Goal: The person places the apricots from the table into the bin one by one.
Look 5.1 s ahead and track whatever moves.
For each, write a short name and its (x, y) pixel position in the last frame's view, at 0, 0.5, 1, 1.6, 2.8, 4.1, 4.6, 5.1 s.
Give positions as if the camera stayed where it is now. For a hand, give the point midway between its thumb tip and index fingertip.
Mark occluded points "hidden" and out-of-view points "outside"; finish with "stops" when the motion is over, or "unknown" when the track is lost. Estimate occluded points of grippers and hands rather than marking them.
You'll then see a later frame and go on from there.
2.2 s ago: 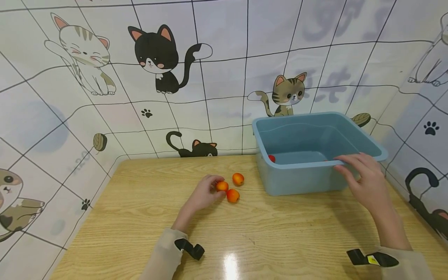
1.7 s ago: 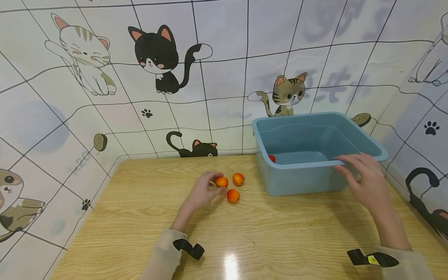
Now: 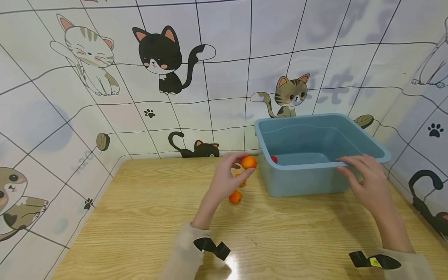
orange-red apricot: (249, 163) (264, 155) (275, 153) hidden (325, 154) stops
left hand: (255, 162) (270, 155) (281, 153) (285, 153) (269, 164) (249, 182) (243, 186) (242, 191)

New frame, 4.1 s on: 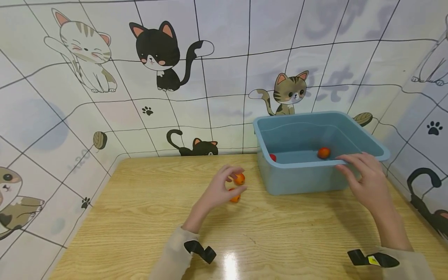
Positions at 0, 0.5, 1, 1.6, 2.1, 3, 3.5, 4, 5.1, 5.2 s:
orange-red apricot: (234, 197) (234, 197) (234, 197) (235, 194) (235, 194) (237, 186) (237, 179) (240, 174) (251, 160) (254, 159)
left hand: (248, 180) (241, 185) (240, 190) (239, 194) (240, 195) (241, 188) (242, 180) (245, 174) (257, 161) (259, 159)

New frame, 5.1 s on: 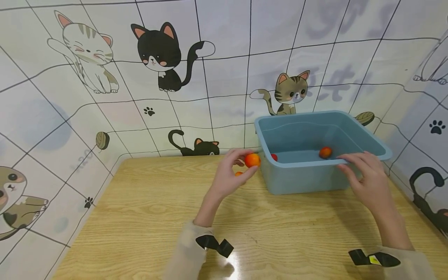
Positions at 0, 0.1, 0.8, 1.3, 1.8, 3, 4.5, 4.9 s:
orange-red apricot: (252, 160) (255, 159) (271, 152) (280, 151) (282, 158) stops
left hand: (258, 161) (260, 159) (278, 152) (287, 151) (291, 151) (279, 152) (254, 163) (250, 166)

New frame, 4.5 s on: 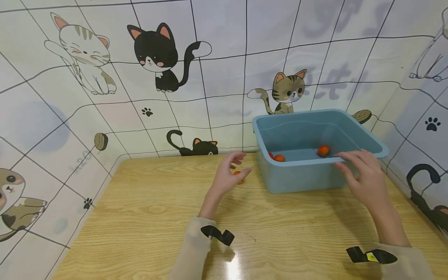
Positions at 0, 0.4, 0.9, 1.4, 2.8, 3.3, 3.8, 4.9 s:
orange-red apricot: (239, 177) (239, 177) (239, 177) (239, 177) (239, 170) (240, 163) (243, 159) (261, 150)
left hand: (252, 162) (248, 165) (245, 170) (245, 174) (245, 170) (246, 163) (250, 157) (268, 148)

